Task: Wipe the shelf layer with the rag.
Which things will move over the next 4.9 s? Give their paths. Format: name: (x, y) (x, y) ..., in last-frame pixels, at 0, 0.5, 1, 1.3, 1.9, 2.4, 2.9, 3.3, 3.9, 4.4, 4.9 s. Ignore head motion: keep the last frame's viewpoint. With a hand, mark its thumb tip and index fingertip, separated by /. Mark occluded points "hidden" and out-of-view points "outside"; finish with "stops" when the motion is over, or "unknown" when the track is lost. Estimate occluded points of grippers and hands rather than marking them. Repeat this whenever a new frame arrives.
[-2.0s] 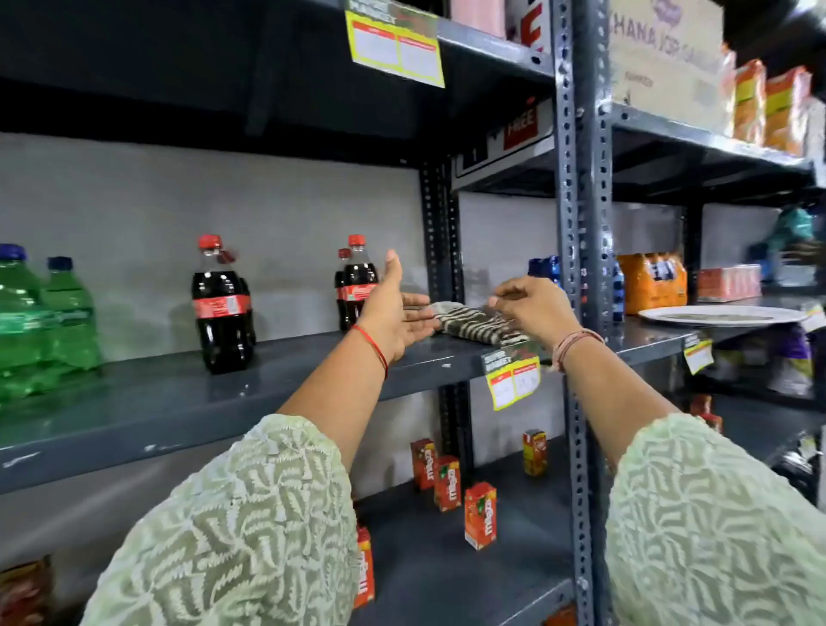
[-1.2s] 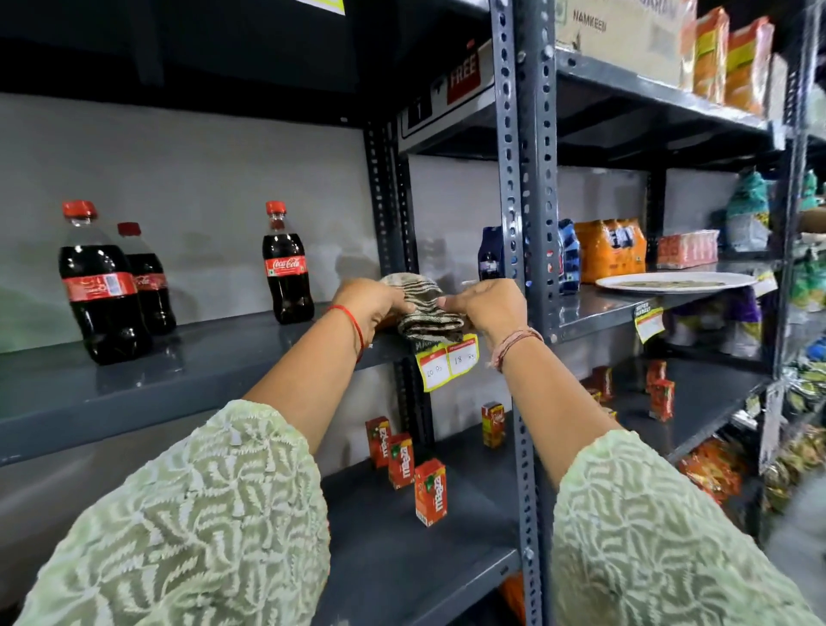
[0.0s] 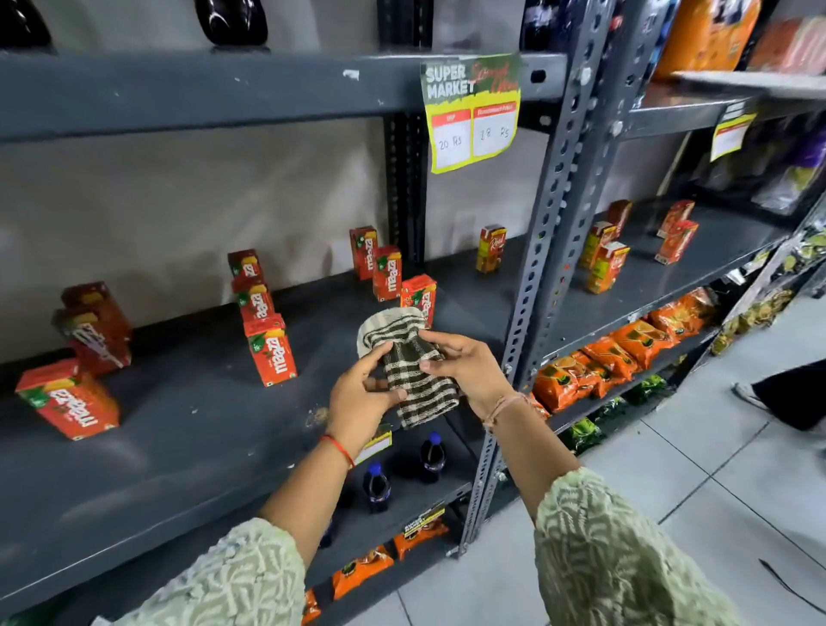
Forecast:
green and white checkered rag: (408, 365) (402, 372) (392, 362) (360, 377) (243, 425) (112, 491) outside outside outside outside outside
left hand: (405, 400)/(392, 343) (404, 398)/(396, 364) (203, 479)/(176, 454) (93, 559)/(67, 533) outside outside outside outside outside outside outside
right hand: (422, 373)/(421, 337) (424, 370)/(416, 348) (377, 375)/(394, 338) (351, 402)/(365, 358) (241, 441)/(246, 404) (108, 508)/(122, 453) outside/(14, 474) outside outside outside outside

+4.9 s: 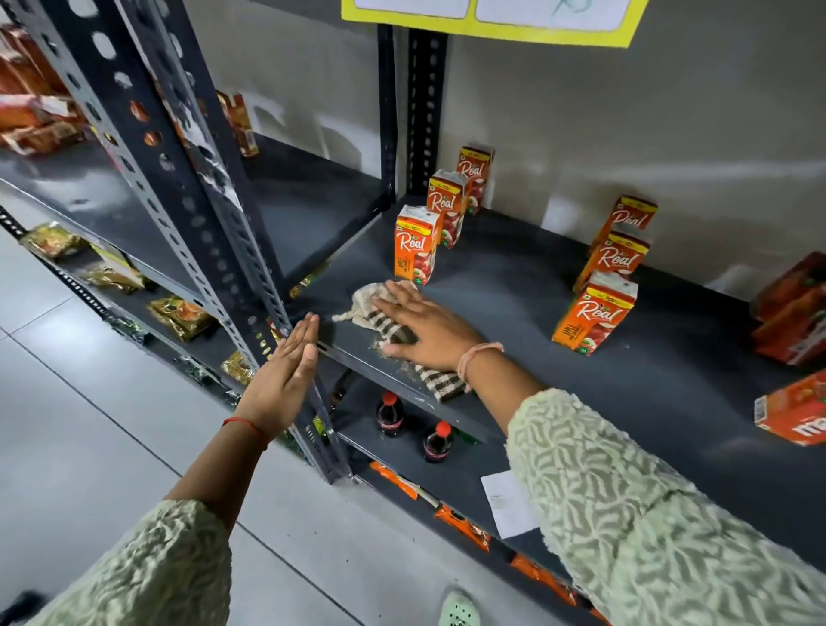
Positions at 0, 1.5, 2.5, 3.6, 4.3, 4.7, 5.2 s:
green and white checkered rag: (401, 334) (487, 265) (567, 443) (644, 409) outside outside outside
left hand: (314, 346)/(318, 311) (399, 346)/(389, 319) (467, 391)/(449, 332) (535, 397)/(507, 360) (759, 514)/(699, 444) (736, 495)/(696, 437) (785, 541)/(724, 442)
right hand: (386, 346)/(374, 293) (468, 267)/(467, 237) (558, 454)/(536, 387) (650, 403)/(634, 357) outside outside outside

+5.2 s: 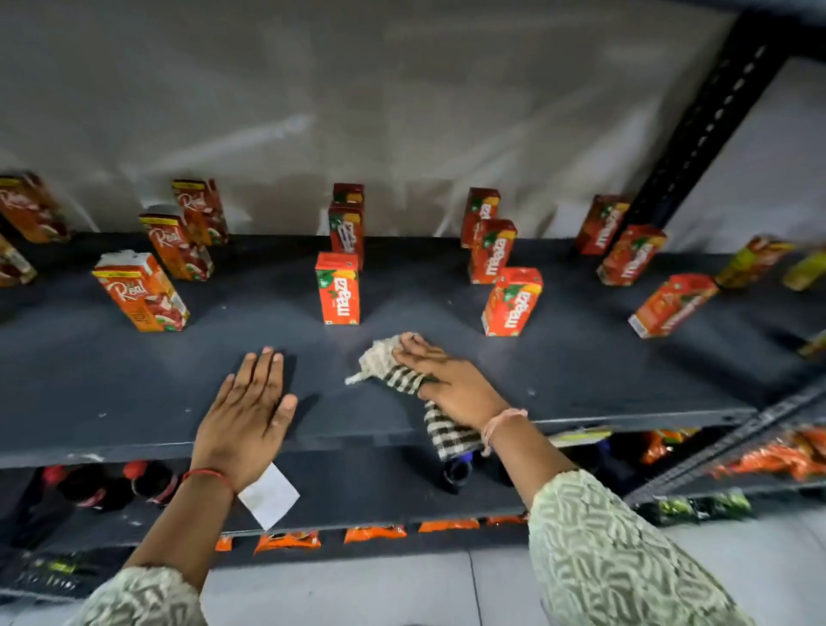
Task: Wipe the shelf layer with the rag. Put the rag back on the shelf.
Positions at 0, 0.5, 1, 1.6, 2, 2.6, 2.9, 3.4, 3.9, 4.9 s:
green and white checkered rag: (416, 386) (583, 365) (547, 292) (495, 431) (594, 426) (620, 411) (626, 377) (646, 388) outside outside
left hand: (290, 399)/(268, 349) (457, 405)/(426, 347) (449, 374)/(422, 346) (449, 398)/(415, 353) (499, 418)/(463, 361) (622, 401)/(582, 359) (596, 360)/(574, 359) (608, 387)/(584, 358) outside outside
right hand: (420, 384)/(395, 348) (589, 350)/(592, 321) (542, 275)/(536, 257) (511, 424)/(472, 395) (619, 429)/(581, 399) (617, 396)/(601, 372) (636, 390)/(597, 355) (697, 402)/(706, 408) outside outside

